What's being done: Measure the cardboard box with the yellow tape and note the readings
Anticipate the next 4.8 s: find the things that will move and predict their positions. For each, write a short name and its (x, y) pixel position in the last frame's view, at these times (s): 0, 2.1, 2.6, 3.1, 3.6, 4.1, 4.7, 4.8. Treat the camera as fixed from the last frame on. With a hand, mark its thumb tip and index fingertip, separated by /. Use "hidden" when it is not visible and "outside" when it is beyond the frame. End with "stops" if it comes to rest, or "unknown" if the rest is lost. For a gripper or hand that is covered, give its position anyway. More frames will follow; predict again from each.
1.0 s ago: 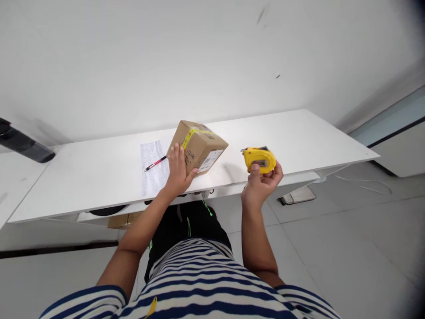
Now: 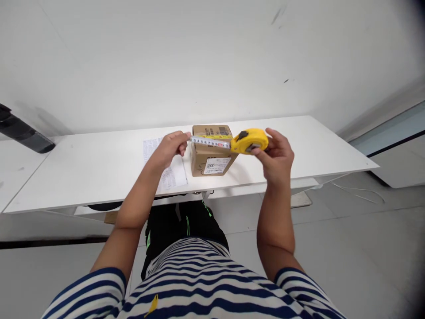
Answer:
yellow tape measure: (250, 141) hidden (162, 152) (165, 146) (169, 145) stops
red and black pen: hidden (158, 164) (164, 194) (182, 163) (186, 152) stops
sheet of paper with writing: (168, 168) (168, 168) (170, 195) (173, 198) stops
right hand: (249, 153)/(259, 132) (174, 161)/(171, 156) (178, 190)/(177, 190) (172, 160)/(175, 163) (175, 150)/(183, 159) (176, 150)/(180, 158) (174, 153)/(178, 160) (174, 153)/(179, 160)

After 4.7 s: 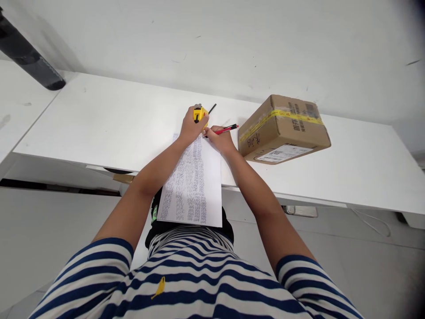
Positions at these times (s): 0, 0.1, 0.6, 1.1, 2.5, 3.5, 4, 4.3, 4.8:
yellow tape measure: (200, 114) (200, 114) (200, 113) (201, 113) (201, 114) (285, 140) (405, 102) (360, 112) (388, 131)
red and black pen: (223, 129) (224, 130) (223, 131) (224, 129) (225, 130) (209, 141) stops
left hand: (208, 115)/(202, 111) (208, 115)/(202, 111) (208, 115)/(202, 112) (207, 114)/(202, 112) (208, 111)/(203, 107) (305, 100)/(287, 104) (304, 95)/(273, 107) (287, 106)/(258, 106) (299, 80)/(275, 91)
right hand: (205, 127)/(207, 137) (205, 127)/(209, 138) (206, 127)/(208, 137) (208, 127)/(208, 136) (209, 128)/(211, 137) (250, 148)/(271, 123) unknown

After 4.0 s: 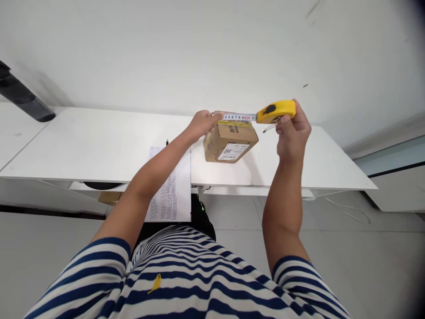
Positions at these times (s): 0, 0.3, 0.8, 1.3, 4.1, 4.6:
yellow tape measure: (276, 112) (269, 119) (280, 129) (246, 143) (243, 148) (288, 144)
left hand: (227, 113)/(212, 122) (224, 120)/(207, 122) (225, 103)/(213, 111) (235, 101)/(226, 107) unknown

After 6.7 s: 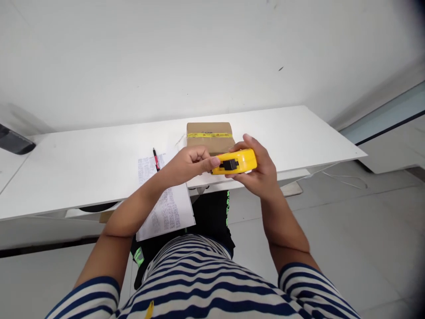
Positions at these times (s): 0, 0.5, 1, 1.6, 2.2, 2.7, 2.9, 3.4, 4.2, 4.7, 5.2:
yellow tape measure: (234, 162) (254, 125) (249, 128) (162, 119) (138, 138) (145, 142) (144, 141) (148, 142) (151, 142) stops
red and black pen: (156, 160) (156, 160) (156, 160) (156, 160) (153, 157) (175, 147) (179, 149) (182, 148) stops
left hand: (225, 161)/(207, 169) (191, 126)/(181, 136) (195, 131)/(186, 141) (139, 116)/(168, 129) (137, 130)/(142, 135) (154, 138)/(145, 139) (154, 138)/(145, 139) (159, 139)/(147, 139) (162, 141)/(150, 138) stops
right hand: (223, 181)/(239, 141) (248, 132)/(262, 115) (244, 134)/(257, 117) (158, 129)/(158, 113) (150, 161)/(154, 150) (168, 147)/(174, 146) (173, 141)/(173, 146) (170, 145)/(176, 154) (172, 145)/(174, 153) stops

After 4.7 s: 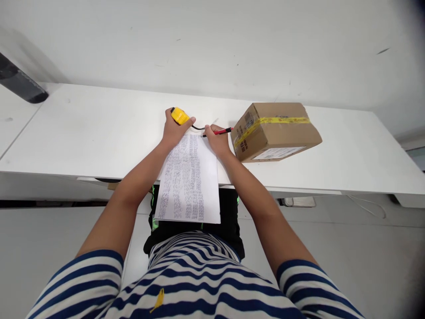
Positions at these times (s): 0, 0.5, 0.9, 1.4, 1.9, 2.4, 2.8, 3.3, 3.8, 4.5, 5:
cardboard box with yellow tape: (275, 132) (275, 132) (275, 132) (275, 132) (275, 132) (275, 132) (277, 131) (329, 176) outside stops
yellow tape measure: (180, 116) (181, 116) (181, 116) (180, 116) (165, 105) (246, 145) (306, 188) (418, 204) (401, 204) outside outside
red and black pen: (218, 132) (220, 132) (220, 132) (220, 131) (199, 136) (217, 144) stops
left hand: (194, 119)/(179, 110) (195, 120)/(180, 111) (195, 120)/(180, 112) (195, 119)/(179, 112) (186, 107)/(157, 95) unknown
right hand: (206, 125)/(206, 136) (207, 125)/(206, 136) (206, 125)/(207, 136) (206, 124)/(206, 136) (198, 131)/(190, 124) (231, 156)/(254, 134) (342, 190)/(310, 179) outside/(408, 183) outside/(365, 185) outside/(386, 200) outside

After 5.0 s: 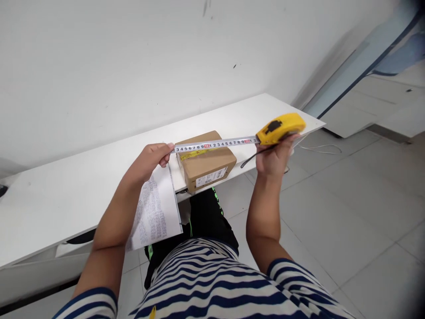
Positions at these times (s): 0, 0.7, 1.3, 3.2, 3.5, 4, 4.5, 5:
cardboard box with yellow tape: (205, 161) (205, 161) (205, 161) hidden (192, 148) stops
yellow tape measure: (280, 129) (227, 133) (195, 181) (241, 163) (221, 167) (226, 143) (231, 123) (228, 122)
left hand: (178, 145)/(168, 161) (180, 143)/(168, 158) (197, 117)/(194, 125) unknown
right hand: (297, 130)/(275, 125) (236, 132)/(228, 129) (181, 193)/(197, 192) (233, 161)/(249, 162) (206, 178)/(230, 163) (213, 156)/(233, 136) (226, 129)/(239, 111) (224, 130)/(237, 108)

